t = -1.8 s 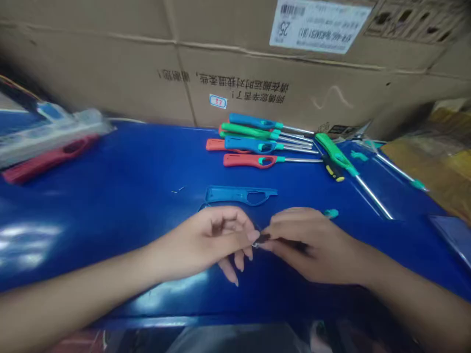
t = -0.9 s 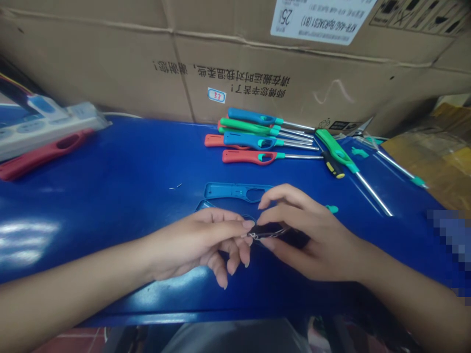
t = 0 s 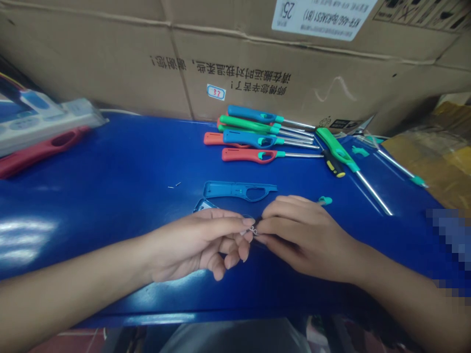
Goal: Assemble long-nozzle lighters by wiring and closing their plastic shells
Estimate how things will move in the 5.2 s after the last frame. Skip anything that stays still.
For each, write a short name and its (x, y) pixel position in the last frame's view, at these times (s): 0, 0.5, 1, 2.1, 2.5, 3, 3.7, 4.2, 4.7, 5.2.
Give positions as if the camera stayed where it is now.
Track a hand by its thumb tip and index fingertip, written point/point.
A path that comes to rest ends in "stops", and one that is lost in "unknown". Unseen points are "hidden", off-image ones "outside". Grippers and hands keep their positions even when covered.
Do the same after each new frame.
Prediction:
black igniter with wires and metal nozzle: (255, 229) (255, 228) (259, 228) (256, 213) (257, 229) (256, 227) (256, 228) (256, 236) (254, 238) (257, 227)
left hand: (266, 224)/(249, 241) (264, 223)/(250, 244) (275, 235)/(251, 249) (250, 224)/(249, 221) (249, 229)/(251, 229) (254, 223)/(259, 217) (272, 222)/(250, 239) (273, 238)/(248, 245) (251, 232)/(241, 245) (251, 213)/(244, 239)
right hand: (259, 237)/(256, 237) (261, 236)/(258, 236) (262, 235)/(259, 238) (268, 215)/(262, 217) (266, 236)/(263, 236) (263, 236)/(262, 235) (262, 234)/(257, 235) (262, 241)/(258, 247) (262, 244)/(259, 254) (266, 235)/(264, 245)

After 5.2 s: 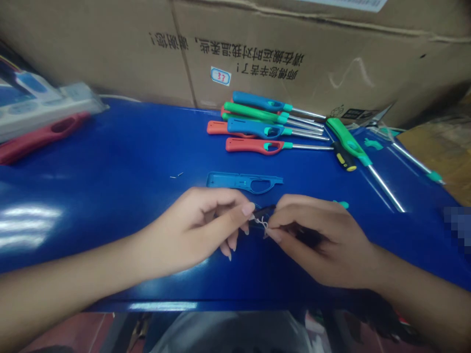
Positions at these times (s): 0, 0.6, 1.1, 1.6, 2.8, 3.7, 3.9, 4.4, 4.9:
black igniter with wires and metal nozzle: (263, 220) (261, 229) (261, 228) (259, 226) (263, 227) (264, 224) (266, 222) (265, 224) (261, 229)
left hand: (256, 205)/(248, 232) (262, 225)/(248, 239) (262, 225)/(250, 240) (264, 224)/(248, 238) (276, 221)/(255, 245) (254, 230)/(254, 241) (253, 229)/(254, 238) (257, 224)/(265, 206) (253, 223)/(258, 226)
right hand: (272, 228)/(270, 239) (266, 235)/(264, 241) (266, 234)/(262, 239) (261, 232)/(260, 234) (271, 229)/(267, 233) (275, 224)/(273, 236) (277, 219)/(275, 229) (272, 218)/(266, 228) (265, 228)/(262, 232)

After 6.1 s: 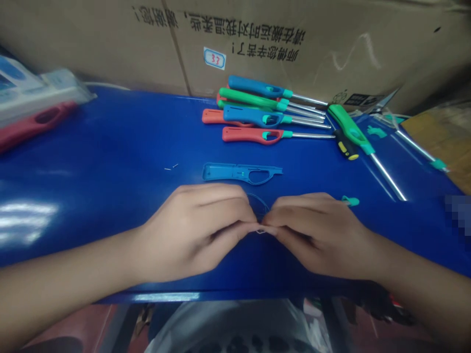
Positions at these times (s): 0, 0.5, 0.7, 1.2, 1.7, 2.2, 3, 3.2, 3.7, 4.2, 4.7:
black igniter with wires and metal nozzle: (261, 229) (262, 223) (259, 227) (263, 222) (264, 225) (263, 210) (264, 213) (265, 216) (263, 220) stops
left hand: (253, 226)/(255, 232) (255, 218)/(249, 227) (255, 215)/(245, 226) (258, 215)/(247, 225) (255, 220)/(254, 224) (259, 215)/(264, 205) (250, 211)/(258, 208) (246, 216)/(255, 214) (253, 215)/(259, 205) (239, 219)/(246, 214) (238, 219)/(246, 222)
right hand: (268, 226)/(263, 234) (268, 225)/(265, 231) (269, 231)/(263, 233) (271, 220)/(268, 228) (274, 225)/(267, 232) (275, 211)/(266, 220) (275, 216)/(269, 220) (274, 218)/(268, 222) (277, 217)/(272, 224) (277, 218)/(272, 225) (274, 222)/(268, 226)

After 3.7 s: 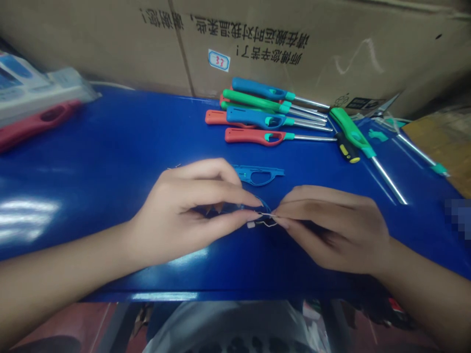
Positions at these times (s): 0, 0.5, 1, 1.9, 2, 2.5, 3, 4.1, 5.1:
black igniter with wires and metal nozzle: (266, 220) (265, 220) (264, 223) (264, 221) (263, 218) (262, 216) (261, 213) stops
left hand: (255, 215)/(262, 205) (241, 219)/(248, 214) (241, 219)/(249, 222) (246, 227)/(255, 222) (249, 226)/(254, 219) (251, 221)/(264, 218) (248, 220)/(259, 219) (249, 217)/(261, 214) (249, 215)/(260, 215)
right hand: (279, 218)/(275, 224) (279, 219)/(274, 225) (276, 222)/(270, 227) (275, 220)/(268, 227) (276, 218)/(268, 223) (275, 220)/(265, 219) stops

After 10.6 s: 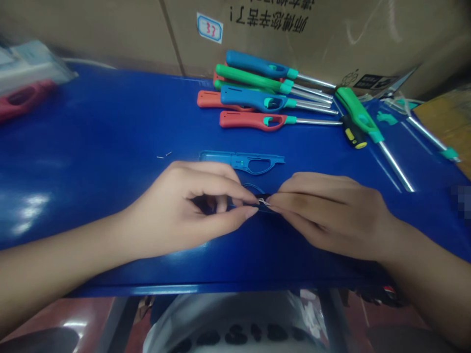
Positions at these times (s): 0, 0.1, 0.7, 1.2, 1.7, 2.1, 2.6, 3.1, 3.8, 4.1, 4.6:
black igniter with wires and metal nozzle: (263, 202) (263, 202) (265, 199) (270, 204) (273, 195) (274, 195) (275, 190) (273, 181) (271, 187) (272, 195) (261, 187)
left hand: (253, 211)/(261, 207) (254, 212)/(261, 207) (258, 227)/(261, 188) (252, 211)/(255, 207) (248, 198)/(254, 193) (248, 197)/(253, 190) (245, 189)/(249, 183) (243, 182)/(245, 178) (245, 188)/(247, 182) (250, 202)/(255, 196) (251, 190)/(250, 184)
right hand: (280, 203)/(267, 207) (280, 204)/(267, 207) (277, 200)/(274, 208) (283, 181)/(278, 187) (286, 205)/(261, 181) (287, 196)/(268, 178) (295, 173)/(286, 162) (285, 187)/(284, 185) (289, 188)/(279, 195) (278, 176)/(270, 178) (271, 200)/(267, 197)

